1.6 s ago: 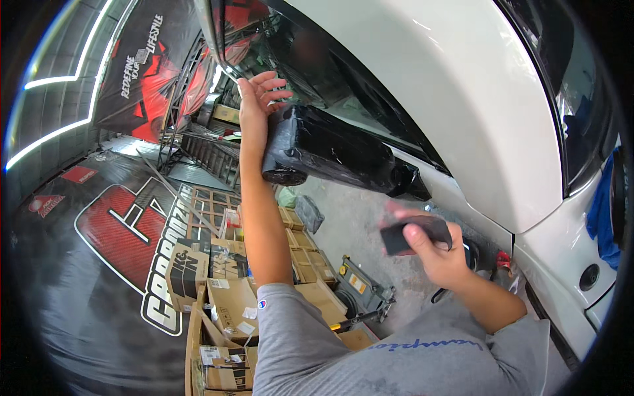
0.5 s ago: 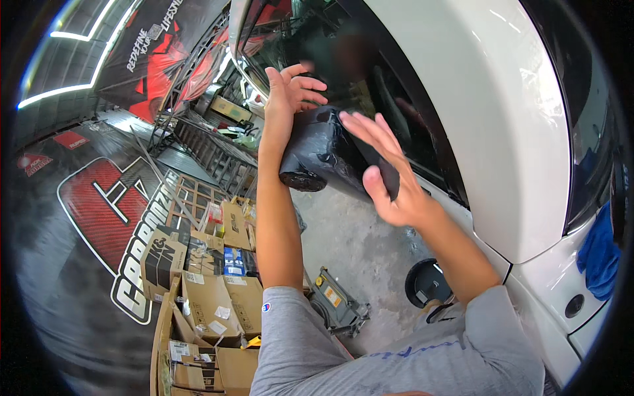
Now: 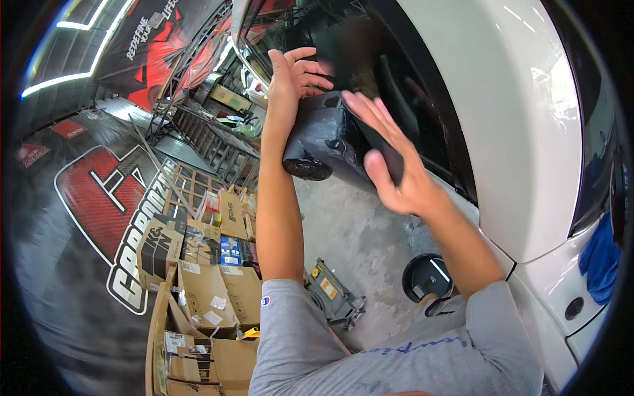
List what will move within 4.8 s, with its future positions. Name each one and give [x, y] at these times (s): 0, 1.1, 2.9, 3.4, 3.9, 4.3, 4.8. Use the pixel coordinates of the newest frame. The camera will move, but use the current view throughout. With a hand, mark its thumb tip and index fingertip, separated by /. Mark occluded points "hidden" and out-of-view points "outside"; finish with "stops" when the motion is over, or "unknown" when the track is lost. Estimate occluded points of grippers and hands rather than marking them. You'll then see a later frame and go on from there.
dark gray sandpaper sheet: [383, 153] [388, 135] [397, 296] [395, 304] [403, 303] [415, 298] [436, 278]
left hand: [269, 48]/[316, 53] [261, 56]/[309, 51] [378, 310]/[379, 312] [398, 312]/[409, 311] [401, 299]/[413, 312] [418, 297]/[422, 295] [442, 286]/[441, 276]
right hand: [365, 154]/[356, 100] [369, 133]/[360, 96] [391, 307]/[399, 301] [390, 303]/[397, 310] [399, 302]/[400, 306] [412, 318]/[416, 320] [458, 328]/[458, 331]

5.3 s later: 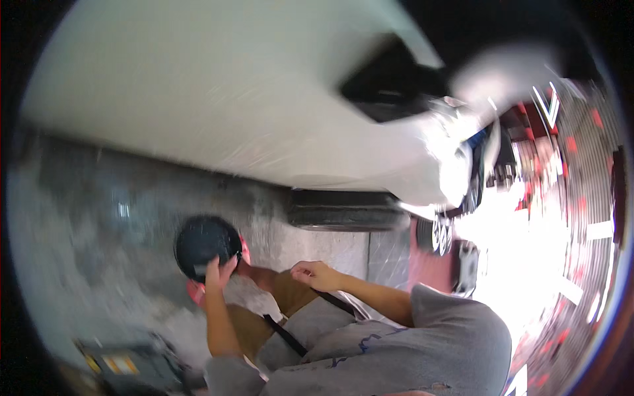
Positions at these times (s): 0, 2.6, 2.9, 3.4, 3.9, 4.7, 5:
dark gray sandpaper sheet: hidden [131, 270] [193, 223] [427, 142] [450, 146] [448, 96] [447, 95]
left hand: [221, 266]/[222, 260] [131, 283]/[125, 273] [192, 260]/[203, 188] [438, 171]/[401, 61] [464, 141]/[396, 68] [486, 104]/[394, 52] [478, 96]/[386, 43]
right hand: [295, 275]/[293, 273] [277, 328]/[274, 330] [290, 284]/[289, 282] unknown

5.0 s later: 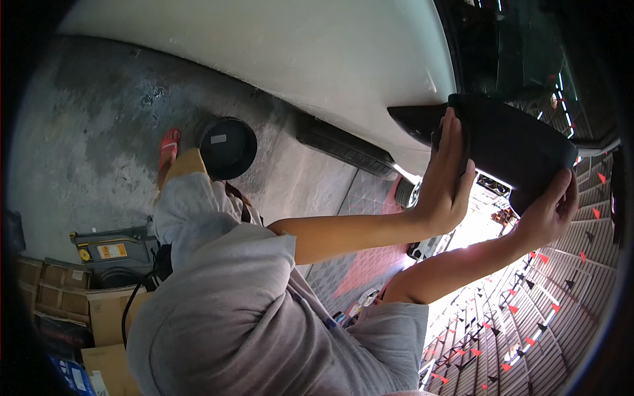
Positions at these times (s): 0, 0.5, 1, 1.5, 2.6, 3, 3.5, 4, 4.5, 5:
dark gray sandpaper sheet: [460, 150] [445, 158] [437, 142] [441, 142] [442, 140] [444, 140] [434, 137] [464, 165] [456, 169] [424, 165]
left hand: [471, 159]/[453, 111] [448, 161]/[455, 118] [444, 143]/[456, 110] [447, 137]/[466, 117] [449, 131]/[479, 119] [446, 130]/[480, 120] [436, 127]/[470, 114] [459, 152]/[487, 146] [452, 161]/[485, 143] [427, 159]/[451, 135]
right hand: [567, 167]/[568, 168] [566, 171]/[567, 173] [563, 171]/[566, 174] [562, 172]/[565, 174] [557, 170]/[560, 172] [555, 175]/[555, 175] [554, 176]/[553, 175] [554, 187]/[554, 185] [553, 186]/[553, 186] [551, 182]/[552, 183]

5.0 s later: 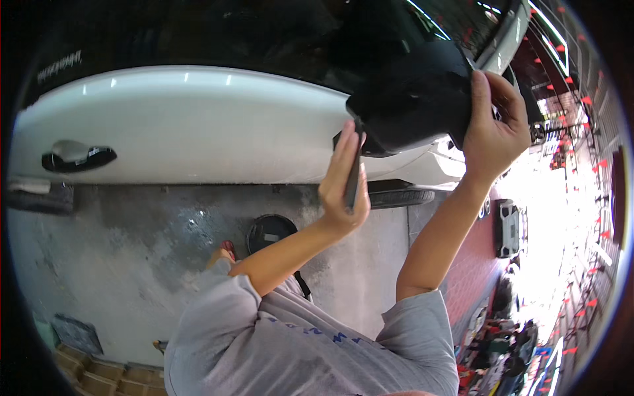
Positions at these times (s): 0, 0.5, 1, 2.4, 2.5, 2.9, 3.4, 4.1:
dark gray sandpaper sheet: [354, 168] [404, 158] [386, 129] [388, 144] [387, 130] [391, 211] [351, 243] [365, 149]
left hand: [358, 162]/[354, 131] [409, 156]/[375, 130] [390, 128]/[361, 109] [404, 152]/[369, 113] [395, 139]/[365, 98] [404, 210]/[395, 175] [342, 252]/[335, 252] [529, 101]/[514, 98]
right hand: [478, 75]/[485, 75] [493, 62]/[502, 67] [500, 62]/[511, 65] [500, 73]/[507, 79] [501, 71]/[508, 76] [503, 95]/[513, 95] [362, 246]/[346, 216] [372, 125]/[373, 142]

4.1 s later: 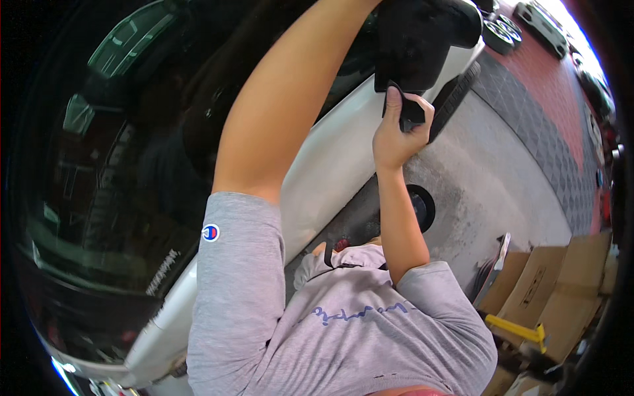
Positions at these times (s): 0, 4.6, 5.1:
dark gray sandpaper sheet: [407, 109] [399, 114] [398, 123]

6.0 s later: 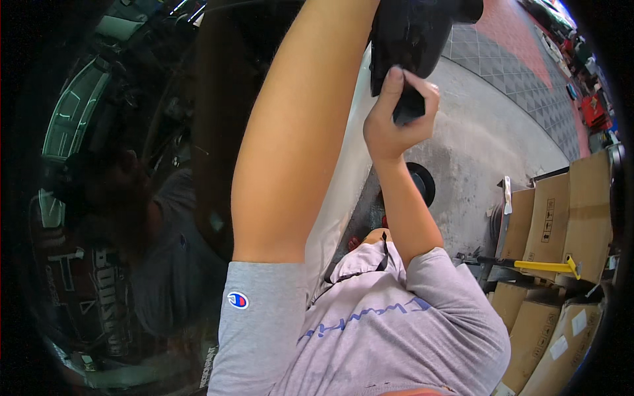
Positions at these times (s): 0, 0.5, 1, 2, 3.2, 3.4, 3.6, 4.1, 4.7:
dark gray sandpaper sheet: [408, 101] [407, 94] [399, 102] [408, 106] [393, 108] [402, 80] [401, 108] [411, 109] [423, 70]
right hand: [394, 59]/[404, 64] [386, 62]/[394, 65] [385, 65]/[394, 69] [392, 71]/[401, 76] [379, 66]/[387, 69] [380, 57]/[389, 61] [378, 80]/[388, 82] [392, 85]/[399, 89] [394, 38]/[406, 44]

